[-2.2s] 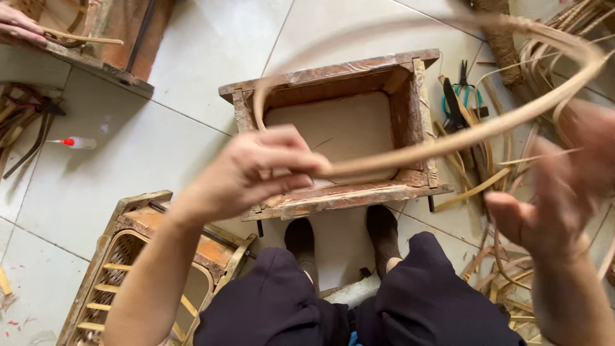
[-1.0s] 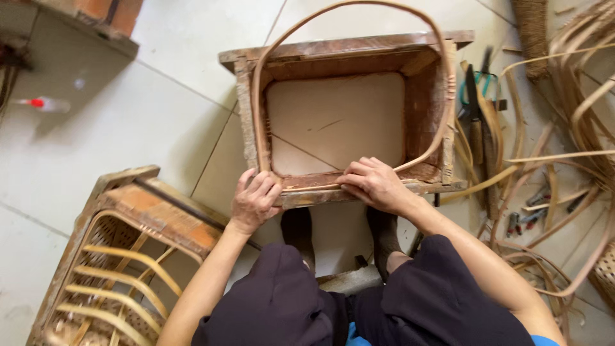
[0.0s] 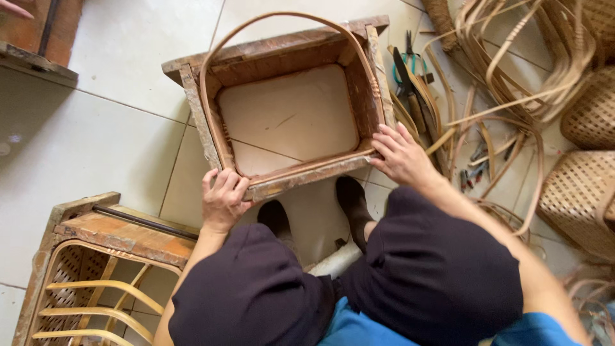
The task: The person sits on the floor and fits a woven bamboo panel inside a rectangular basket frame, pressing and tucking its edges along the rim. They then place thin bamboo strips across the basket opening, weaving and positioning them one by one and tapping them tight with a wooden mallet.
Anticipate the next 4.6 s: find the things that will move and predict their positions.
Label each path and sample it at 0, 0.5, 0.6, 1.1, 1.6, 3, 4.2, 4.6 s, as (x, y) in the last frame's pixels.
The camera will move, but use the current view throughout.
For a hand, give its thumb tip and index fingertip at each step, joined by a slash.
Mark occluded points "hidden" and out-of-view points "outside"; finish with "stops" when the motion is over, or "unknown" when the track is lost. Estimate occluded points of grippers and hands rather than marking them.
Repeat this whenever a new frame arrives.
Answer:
bamboo rim hoop with bound joints: (286, 13) (286, 22) (290, 20) (296, 32) (266, 38) (305, 72) (309, 71) (318, 71)
left hand: (254, 199)/(247, 182) (263, 198)/(248, 183) (264, 198)/(249, 183) (272, 207)/(256, 189) (270, 206)/(256, 193) (299, 76)/(292, 72) (299, 78)/(295, 73) (317, 87)/(296, 45)
right hand: (370, 161)/(371, 141) (370, 167)/(374, 155) (369, 168)/(380, 159) (390, 179)/(376, 149) (292, 30)/(265, 14) (338, 67)/(328, 31) (388, 171)/(371, 154) (309, 191)/(295, 182)

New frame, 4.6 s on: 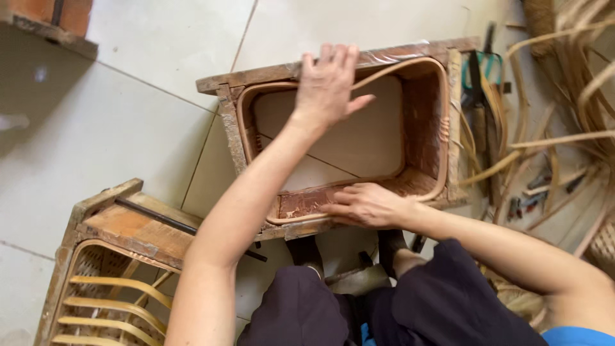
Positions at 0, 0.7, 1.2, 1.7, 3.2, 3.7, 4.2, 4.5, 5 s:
bamboo rim hoop with bound joints: (370, 78) (375, 68) (336, 85) (331, 79) hidden (352, 69) stops
woven bamboo panel loop: hidden hidden hidden hidden outside outside outside (410, 251) (374, 129)
left hand: (366, 98)/(350, 46) (372, 79)/(349, 48) (335, 236)/(347, 206) (331, 180)/(316, 147) outside outside outside (230, 222)/(252, 216) (344, 214)/(360, 207)
right hand: (338, 221)/(324, 207) (321, 211)/(317, 205) (385, 221)/(367, 199) (346, 96)/(343, 80) (375, 152)/(357, 132) unknown

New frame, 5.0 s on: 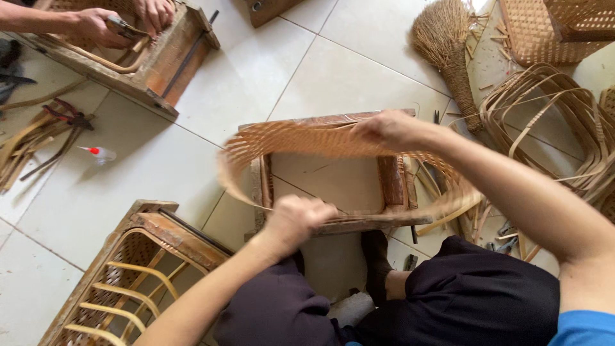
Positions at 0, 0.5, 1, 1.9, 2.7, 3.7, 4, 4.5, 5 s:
woven bamboo panel loop: (332, 144) (338, 176) (339, 176) (328, 162) (336, 170) (327, 170) (331, 166) (334, 167) (336, 179)
left hand: (320, 214)/(331, 208) (313, 167)/(322, 142) (316, 165)/(322, 146) (213, 176)/(219, 152) (274, 173)/(266, 165) (303, 176)/(275, 158) (322, 181)/(321, 165) (321, 183)/(323, 178) (328, 190)/(330, 186)
right hand: (363, 144)/(353, 137) (346, 173)/(343, 158) (353, 166)/(340, 154) (354, 180)/(340, 163) (344, 182)/(343, 183) (325, 182)/(325, 183) (327, 181)/(329, 179) (407, 181)/(416, 162) (395, 189)/(392, 171)

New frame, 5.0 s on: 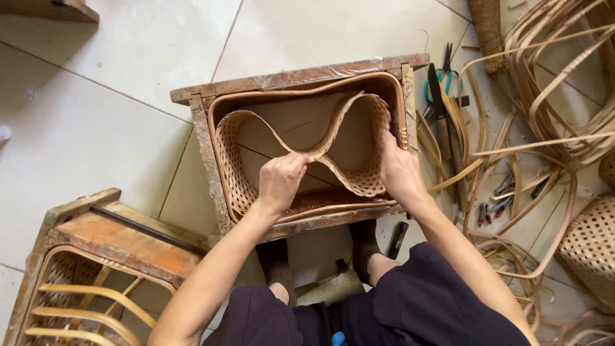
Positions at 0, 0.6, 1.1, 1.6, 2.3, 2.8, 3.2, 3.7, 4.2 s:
woven bamboo panel loop: (315, 156) (315, 153) (316, 188) (313, 187) (335, 193) (307, 197) (329, 197) (312, 194) (319, 201)
left hand: (306, 164)/(308, 159) (307, 160)/(306, 152) (296, 166)/(299, 154) (223, 110)/(210, 75) (319, 221)/(319, 185) (328, 240)/(339, 205) (332, 180)/(331, 146) (311, 97)/(310, 61) (327, 182)/(333, 131)
right hand: (387, 156)/(385, 132) (383, 152)/(383, 129) (368, 144)/(374, 123) (299, 115)/(294, 111) (379, 101)/(386, 69) (389, 86)/(380, 50) (357, 94)/(357, 60) (320, 95)/(320, 78) (354, 139)/(353, 127)

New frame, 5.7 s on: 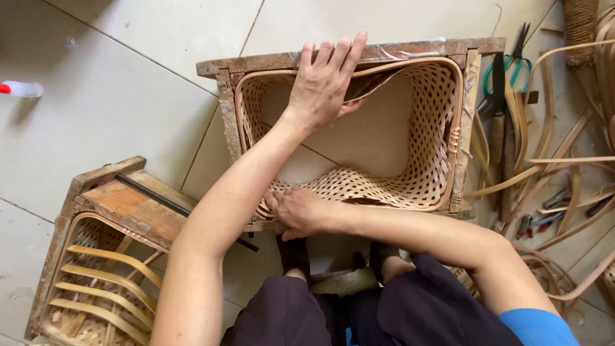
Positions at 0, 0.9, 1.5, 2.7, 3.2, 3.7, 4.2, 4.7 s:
woven bamboo panel loop: (346, 185) (344, 183) (342, 184) (316, 200) (341, 194) (336, 192) (331, 198) (375, 206)
left hand: (363, 100)/(360, 27) (354, 92)/(358, 40) (353, 57)/(358, 36) (334, 236)/(350, 209) (335, 238)/(349, 213) (337, 239)/(349, 211) (332, 240)/(345, 211) (339, 227)/(339, 207)
right hand: (286, 241)/(264, 185) (309, 105)/(306, 103) (309, 90)/(305, 89) (316, 187)/(306, 173) (322, 170)/(322, 166) (340, 168)/(352, 173) (334, 197)/(331, 190) (523, 93)/(549, 76)

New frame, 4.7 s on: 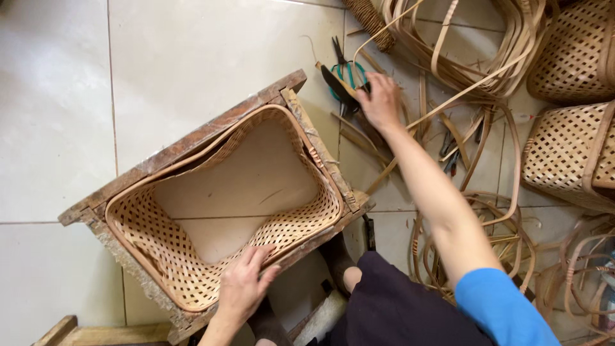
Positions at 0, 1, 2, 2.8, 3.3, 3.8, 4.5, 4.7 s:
woven bamboo panel loop: (274, 235) (213, 254) stops
thin bent bamboo strip: hidden (213, 76) (227, 133) (240, 137) (223, 137) (259, 221) (245, 230) (249, 231)
left hand: (277, 264)/(269, 246) (289, 210)/(296, 197) (281, 225)/(282, 218) (316, 169)/(309, 138) (200, 174)/(195, 159) (206, 174)/(210, 169) (198, 153)/(204, 171) (223, 214)/(221, 211)
right hand: (354, 82)/(362, 63) (364, 77)/(344, 67) (258, 108)/(265, 101) (286, 126)/(278, 118) (288, 127)/(272, 115) (295, 143)/(281, 117) (263, 216)/(274, 214) (255, 227)/(260, 226)

